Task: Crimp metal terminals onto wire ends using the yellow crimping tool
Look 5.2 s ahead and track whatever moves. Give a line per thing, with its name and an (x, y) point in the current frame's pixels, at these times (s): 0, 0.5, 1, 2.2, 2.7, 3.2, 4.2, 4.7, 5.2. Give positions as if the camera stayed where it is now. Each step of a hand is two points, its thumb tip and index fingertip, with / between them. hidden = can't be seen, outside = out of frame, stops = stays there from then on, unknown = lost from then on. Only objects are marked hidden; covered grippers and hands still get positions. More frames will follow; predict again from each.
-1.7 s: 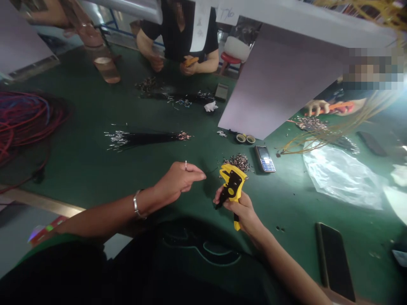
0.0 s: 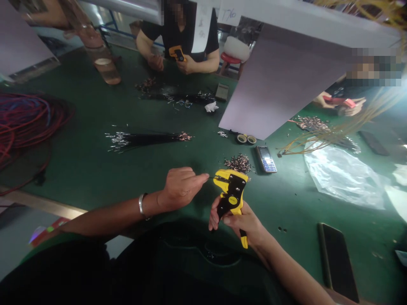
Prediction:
yellow and black crimping tool: (233, 198) (232, 200) (235, 201) (238, 193) (230, 198) (235, 197) (240, 196) (240, 193) (237, 195)
thin black wire: (209, 176) (208, 177) (210, 177) (203, 166) (196, 172) (200, 165) (210, 167) (204, 165) (206, 146)
left hand: (204, 180)/(209, 181) (202, 180)/(209, 182) (202, 180)/(207, 180) (161, 170)/(163, 169) (232, 224)/(233, 252) (212, 177)/(212, 183) (205, 165)/(210, 166) (198, 174)/(202, 161) (201, 150)/(205, 147)
right hand: (224, 223)/(216, 208) (222, 221)/(215, 211) (221, 219)/(218, 213) (224, 207)/(225, 204) (222, 213)/(221, 208) (223, 212)/(224, 207) (226, 211)/(227, 208) (228, 209)/(229, 206) (225, 212)/(226, 209)

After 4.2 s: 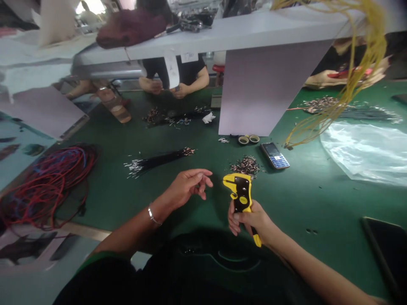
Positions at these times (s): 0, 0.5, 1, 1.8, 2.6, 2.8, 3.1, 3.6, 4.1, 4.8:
yellow and black crimping tool: (243, 199) (243, 196) (241, 200) (242, 196) (240, 199) (239, 201) (234, 202) (234, 201) (232, 201) (232, 199)
thin black wire: (209, 176) (205, 175) (200, 158) (202, 171) (209, 176) (211, 183) (209, 186) stops
left hand: (203, 176)/(210, 176) (200, 185)/(202, 171) (196, 163)/(199, 160) (199, 171)/(202, 168) (211, 179)/(215, 184) (214, 185)/(216, 189) (210, 188)/(213, 189) (210, 187)/(215, 190) (211, 187)/(215, 188) (209, 187)/(212, 190)

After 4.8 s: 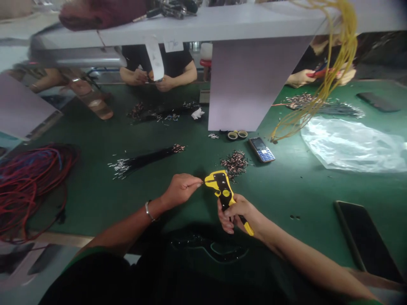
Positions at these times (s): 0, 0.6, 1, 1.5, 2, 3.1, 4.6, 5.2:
yellow and black crimping tool: (226, 194) (237, 203) (241, 208) (255, 189) (217, 209) (219, 213) (221, 212) (248, 208)
thin black wire: (203, 182) (209, 190) (211, 193) (197, 183) (193, 180) (201, 187) (195, 182) (199, 186)
left hand: (203, 183)/(206, 187) (206, 192)/(210, 195) (207, 195)/(211, 197) (203, 185)/(203, 187) (201, 182)/(200, 185) (206, 189)/(205, 193) (202, 183)/(202, 185) (204, 190)/(204, 191)
right hand: (228, 217)/(224, 209) (244, 232)/(234, 220) (250, 238)/(238, 227) (253, 212)/(246, 199) (227, 216)/(224, 208) (218, 200)/(217, 195) (231, 220)/(225, 204) (247, 231)/(231, 212)

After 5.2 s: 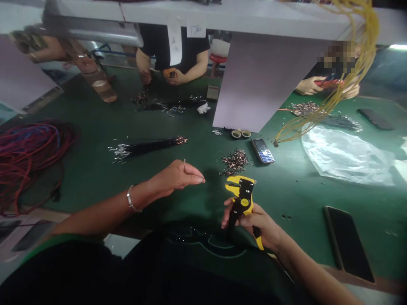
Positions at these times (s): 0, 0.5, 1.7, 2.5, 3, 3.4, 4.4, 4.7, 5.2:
yellow and black crimping tool: (244, 202) (239, 212) (236, 211) (234, 210) (233, 207) (232, 206) (234, 202) (235, 199) (233, 197)
thin black wire: (200, 177) (204, 188) (208, 192) (205, 191) (206, 188) (206, 186) stops
left hand: (204, 181)/(204, 183) (206, 194)/(209, 194) (207, 197)/(215, 197) (205, 195)/(212, 195) (205, 192)/(210, 193) (205, 190)/(210, 190) (206, 184)/(207, 185) (208, 183)/(210, 186) (206, 184)/(207, 191)
right hand: (241, 222)/(228, 204) (243, 245)/(219, 217) (230, 236)/(219, 225) (223, 226)/(225, 229) (221, 221)/(227, 226) (220, 219)/(225, 222) (219, 210)/(224, 213) (226, 211)/(229, 214) (227, 209)/(230, 214)

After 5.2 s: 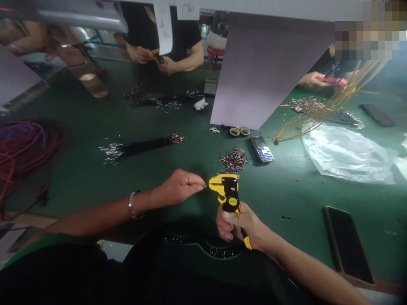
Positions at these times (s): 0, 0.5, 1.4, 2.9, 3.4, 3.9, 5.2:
yellow and black crimping tool: (232, 201) (231, 206) (229, 213) (241, 196) (234, 177) (237, 175) (232, 195)
thin black wire: (205, 186) (200, 192) (194, 201) (190, 190) (200, 190) (207, 192) (202, 175)
left hand: (203, 186)/(204, 194) (199, 192)/(199, 199) (193, 202)/(193, 208) (193, 190)/(191, 192) (198, 193)/(201, 200) (205, 194)/(209, 197) (200, 178)/(203, 179)
right hand: (225, 215)/(228, 219) (223, 219)/(229, 230) (222, 226)/(223, 236) (233, 208)/(229, 206) (219, 192)/(220, 185) (215, 188)/(218, 181) (227, 223)/(217, 212)

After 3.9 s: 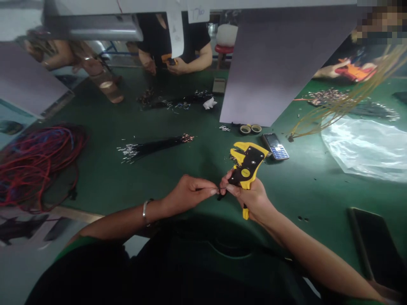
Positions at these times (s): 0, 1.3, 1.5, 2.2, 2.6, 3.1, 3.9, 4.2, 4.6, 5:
yellow and black crimping tool: (246, 172) (241, 191) (240, 190) (240, 192) (240, 192) (238, 193) (238, 194) (238, 191) (243, 184) (246, 183)
thin black wire: (216, 189) (210, 173) (210, 172) (211, 173) (210, 173) (210, 174) (210, 175) (207, 170) (201, 157) (201, 157)
left hand: (214, 191)/(218, 194) (208, 175)/(212, 176) (209, 175)/(212, 177) (208, 176)/(212, 177) (207, 176)/(212, 176) (208, 176)/(211, 177) (206, 176)/(211, 178) (206, 173)/(209, 172) (189, 158)/(191, 155) (178, 154)/(178, 153)
right hand: (224, 185)/(227, 178) (237, 219)/(227, 208) (235, 216)/(227, 208) (233, 215)/(228, 210) (232, 215)/(228, 210) (230, 215)/(227, 211) (227, 213)/(230, 214) (226, 209)/(229, 210) (229, 199)/(232, 200) (232, 196)/(235, 198)

